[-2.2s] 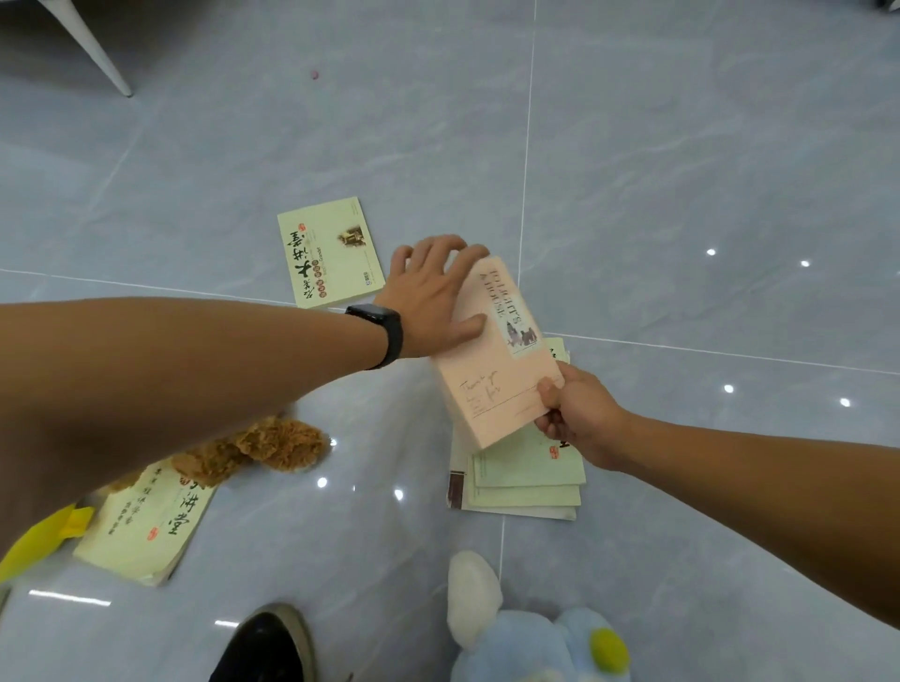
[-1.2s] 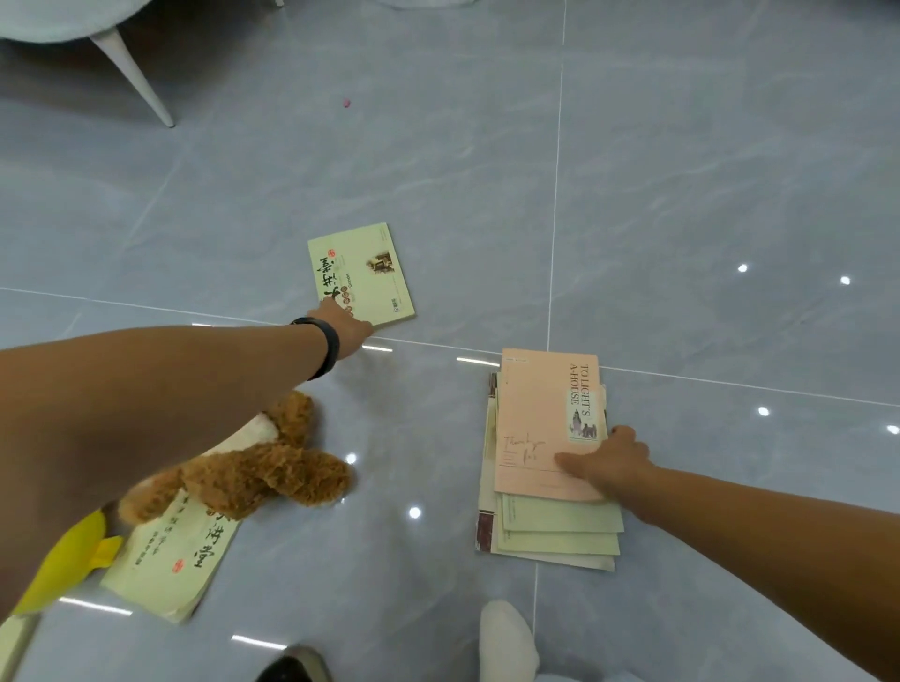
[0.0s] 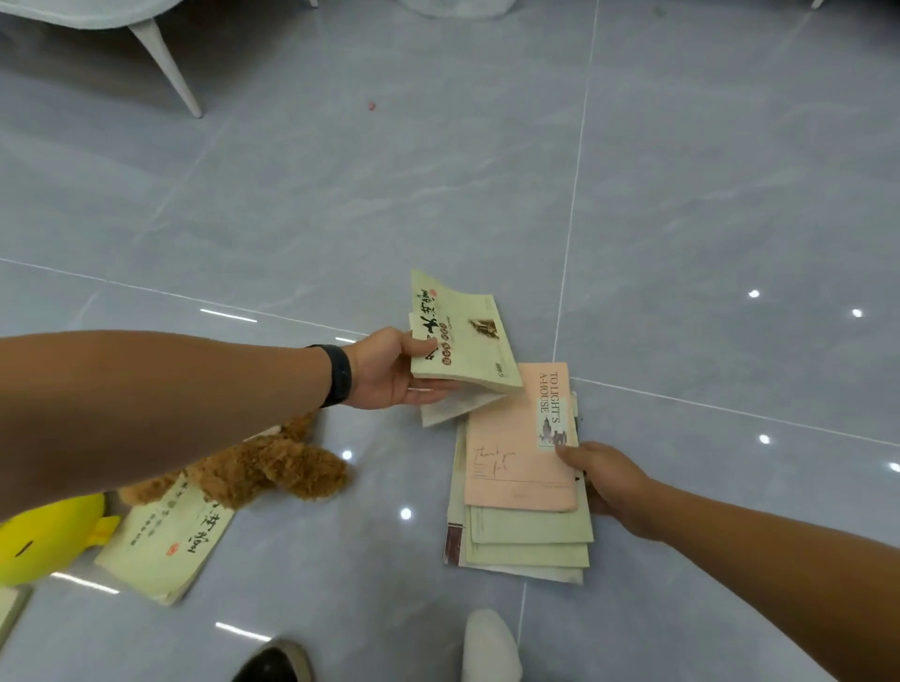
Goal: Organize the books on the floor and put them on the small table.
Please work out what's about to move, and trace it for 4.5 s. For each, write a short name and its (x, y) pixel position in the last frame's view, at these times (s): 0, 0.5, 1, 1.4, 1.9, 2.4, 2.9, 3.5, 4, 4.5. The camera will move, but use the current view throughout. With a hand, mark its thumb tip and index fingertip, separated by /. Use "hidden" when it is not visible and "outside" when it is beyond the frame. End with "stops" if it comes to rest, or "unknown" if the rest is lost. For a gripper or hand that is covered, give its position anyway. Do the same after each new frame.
pink book: (520, 437) (588, 430) (596, 424) hidden hidden hidden hidden hidden hidden hidden
pale green book with brown picture: (461, 342) (533, 476) (529, 463) hidden hidden hidden hidden hidden hidden hidden
stack of pale green books: (520, 523) (535, 569) (515, 567) hidden hidden hidden hidden hidden hidden hidden
left hand: (435, 350)/(451, 352) (484, 482)/(490, 464) (523, 462)/(494, 443) outside unknown
right hand: (555, 448)/(550, 456) (546, 478)/(555, 478) (557, 484)/(564, 465) outside unknown

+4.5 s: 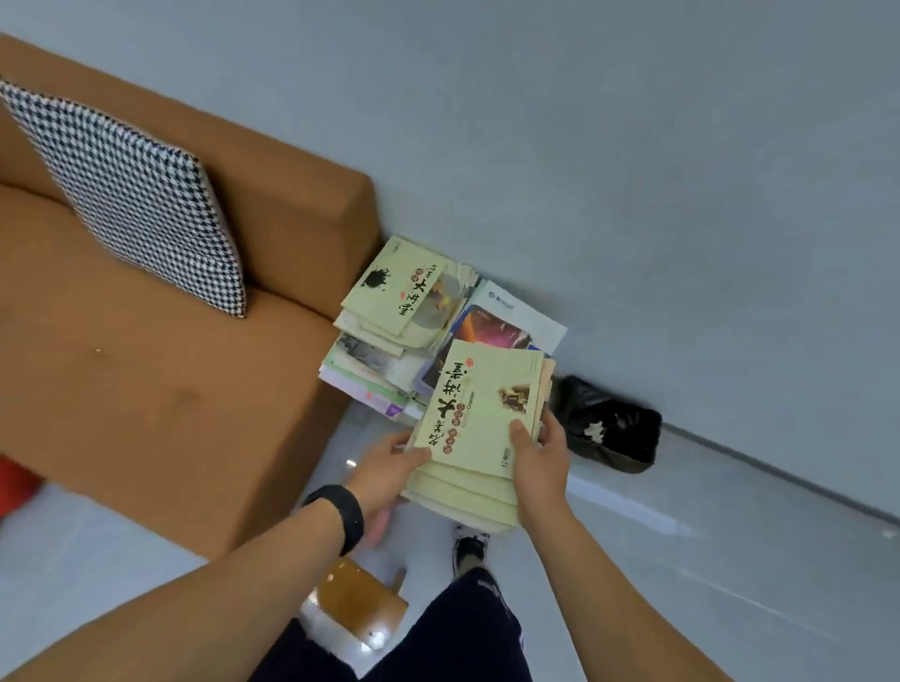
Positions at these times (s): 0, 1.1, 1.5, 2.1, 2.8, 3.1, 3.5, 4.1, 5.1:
pink book: (543, 382) (362, 569) hidden hidden hidden hidden hidden hidden hidden
pale green book with brown picture: (481, 408) (515, 322) stops
stack of pale green books: (464, 494) (465, 399) stops
left hand: (440, 449)/(424, 435) outside outside outside outside outside outside outside outside
right hand: (517, 423)/(539, 407) outside outside outside outside outside outside outside outside

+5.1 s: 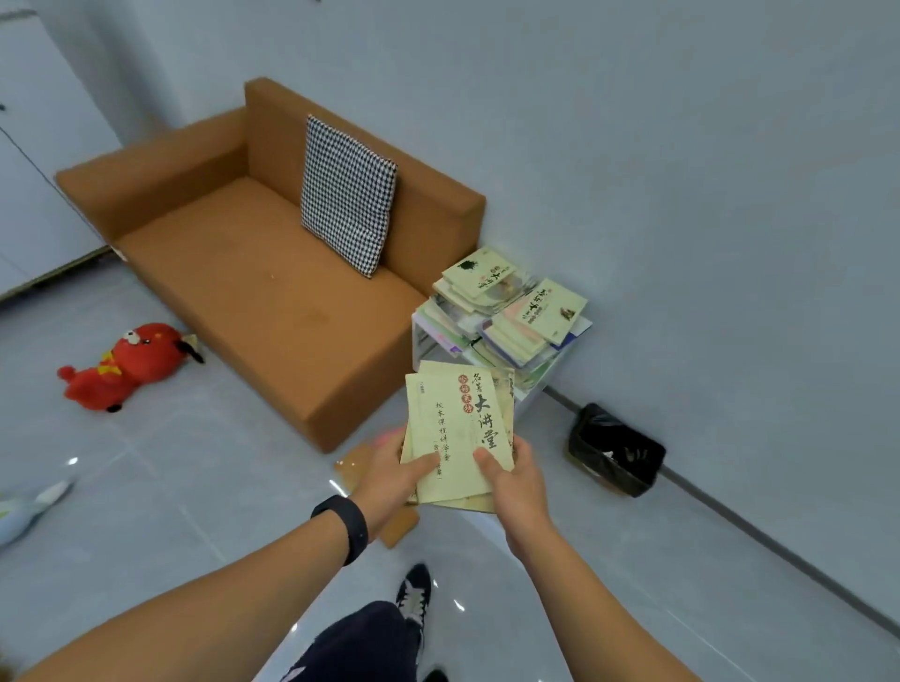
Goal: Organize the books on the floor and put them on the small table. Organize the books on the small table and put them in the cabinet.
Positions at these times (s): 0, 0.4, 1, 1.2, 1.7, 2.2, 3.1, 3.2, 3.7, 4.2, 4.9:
pale green booklet with calligraphy: (458, 432) (530, 347) (555, 278) (550, 269) (523, 277) (546, 298) stops
pale green book with landscape drawing: (471, 444) (538, 361) (560, 291) (554, 280) (527, 286) (556, 300) (551, 306) (553, 304) (550, 320) stops
left hand: (438, 454)/(437, 438) (508, 356)/(513, 346) (538, 284)/(536, 279) (532, 274)/(531, 273) (501, 277)/(511, 264) (526, 303)/(526, 286) (532, 317)/(528, 286) (533, 317)/(529, 287) (504, 329)/(516, 319) (495, 341)/(499, 344) (512, 340)/(508, 343)
right hand: (481, 450)/(497, 432) (563, 366)/(553, 358) (581, 296)/(576, 280) (575, 282)/(570, 266) (540, 289)/(539, 280) (548, 309)/(560, 306) (543, 315)/(558, 307) (543, 316)/(559, 308) (515, 316)/(521, 308) (508, 338)/(509, 336) (520, 338)/(521, 340)

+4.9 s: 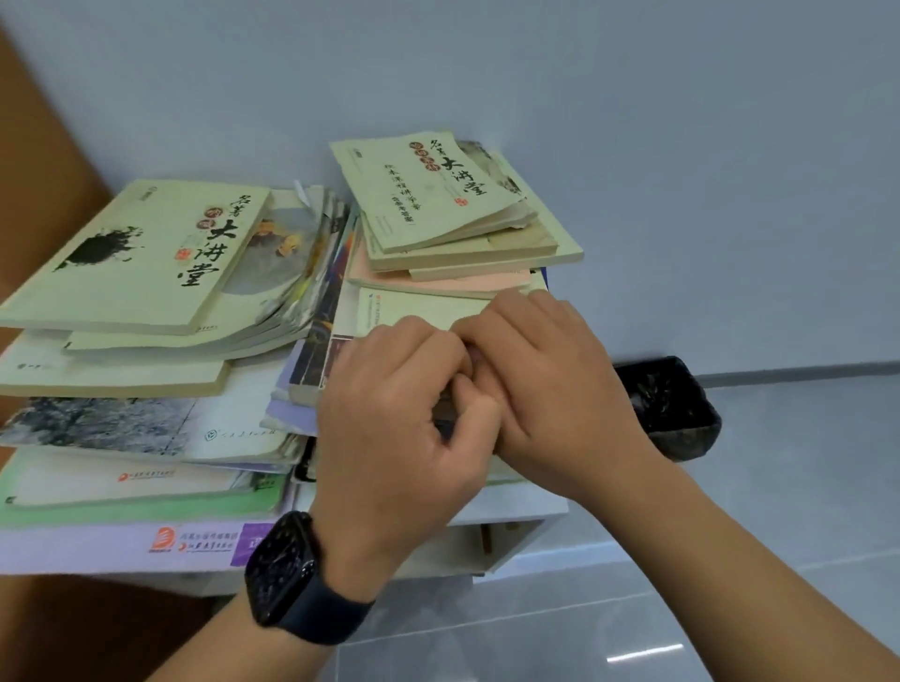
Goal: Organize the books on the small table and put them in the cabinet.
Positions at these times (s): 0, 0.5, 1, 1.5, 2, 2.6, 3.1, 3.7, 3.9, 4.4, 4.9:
pale green books with ink-blot cover: (152, 257) (152, 257) (152, 257) (152, 257) (152, 257) (152, 257) (152, 257) (152, 257) (152, 257) (184, 278) (206, 272)
left hand: (455, 375)/(450, 396) (389, 328)/(394, 348) (390, 370)/(393, 343) (363, 372)/(372, 327) (176, 533)/(192, 515) (115, 385)/(93, 312) (216, 444)/(239, 418) (167, 441)/(164, 453) outside/(22, 355) (75, 367)/(23, 307) (140, 330)/(109, 335)
right hand: (472, 346)/(466, 351) (439, 344)/(429, 347) (405, 341)/(399, 322) (398, 342)/(395, 320) (224, 488)/(218, 473) (242, 429)/(224, 418) (196, 429)/(177, 417) (246, 389)/(210, 386) (185, 396)/(175, 382) (206, 388)/(178, 386) (264, 350)/(215, 352)

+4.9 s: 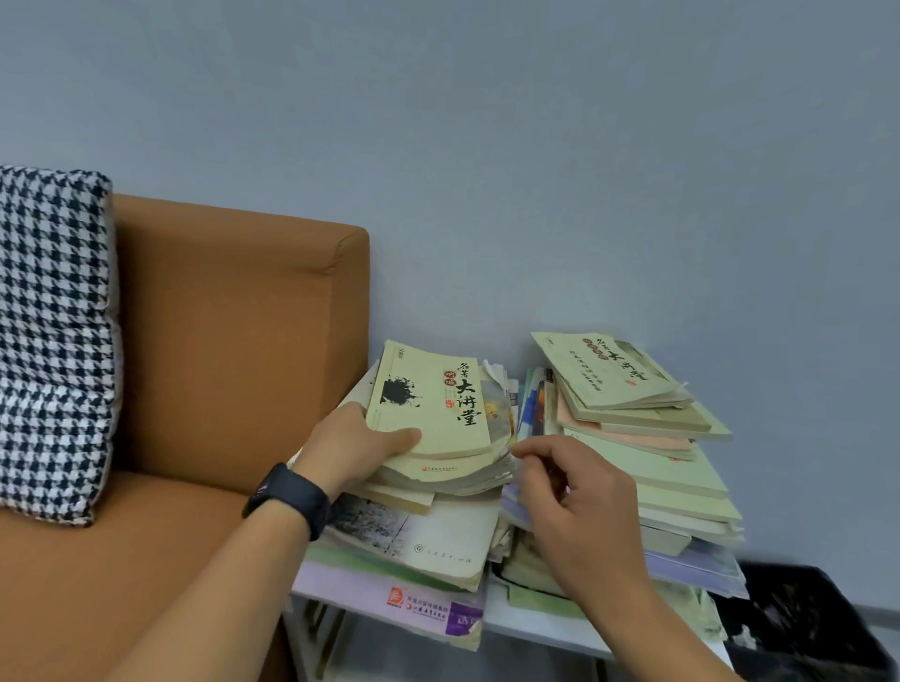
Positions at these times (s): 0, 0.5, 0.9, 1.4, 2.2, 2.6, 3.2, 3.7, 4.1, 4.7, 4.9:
pale green books with ink-blot cover: (433, 402) (404, 407) (471, 352) (476, 340) (470, 389) (557, 445) (551, 415) (501, 382) (399, 387) (551, 451) (534, 499)
white book with brown corners: hidden (503, 399) hidden hidden hidden (419, 411) (449, 318) (414, 312) hidden hidden hidden
thick cream paperback: (394, 494) (394, 494) (394, 494) (394, 494) (394, 494) (394, 494) (394, 494) (394, 494) (394, 456) (394, 421) (392, 368)
left hand: (422, 434)/(395, 433) (376, 428)/(371, 408) (424, 419)/(422, 369) (425, 418)/(392, 370) (372, 369)/(400, 364) (427, 457)/(384, 452) (411, 399)/(422, 365) (452, 415)/(422, 373) (377, 417)/(339, 371) (359, 425)/(335, 427) (347, 381)/(332, 385)
right hand: (530, 462)/(510, 456) (539, 479)/(516, 477) (615, 394)/(558, 380) (487, 369)/(508, 339) (507, 364)/(527, 346) (605, 407)/(616, 393) (604, 392)/(603, 385) (537, 363)/(595, 322) (417, 398)/(459, 357) (587, 440)/(594, 419) (580, 491)/(582, 481)

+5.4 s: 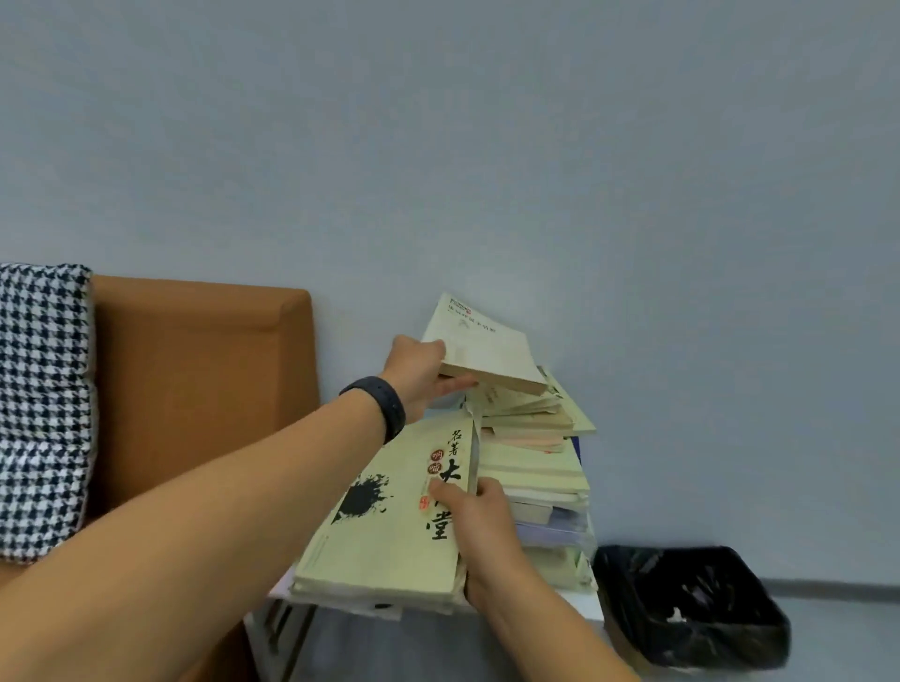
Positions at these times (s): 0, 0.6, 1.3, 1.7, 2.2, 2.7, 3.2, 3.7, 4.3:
pale green books with ink-blot cover: (394, 509) (405, 521) (344, 535) (302, 541) (334, 634) outside outside (369, 666) (302, 644)
thick cream paperback: (482, 346) (525, 393) stops
blue textbook with gray photo: (295, 510) (295, 510) (228, 530) (236, 486) (264, 505) (431, 665) (450, 653) (343, 649) (283, 639)
left hand: (444, 353)/(443, 350) (359, 407)/(366, 410) (255, 536)/(278, 548) (255, 576)/(287, 537) outside/(318, 646) outside outside outside outside/(299, 675)
right hand: (429, 491)/(447, 486) (441, 500)/(451, 490) (389, 515)/(388, 509) (350, 519)/(356, 513) (368, 612)/(429, 512) outside outside/(476, 681) (378, 645)/(397, 618) (300, 613)/(304, 616)

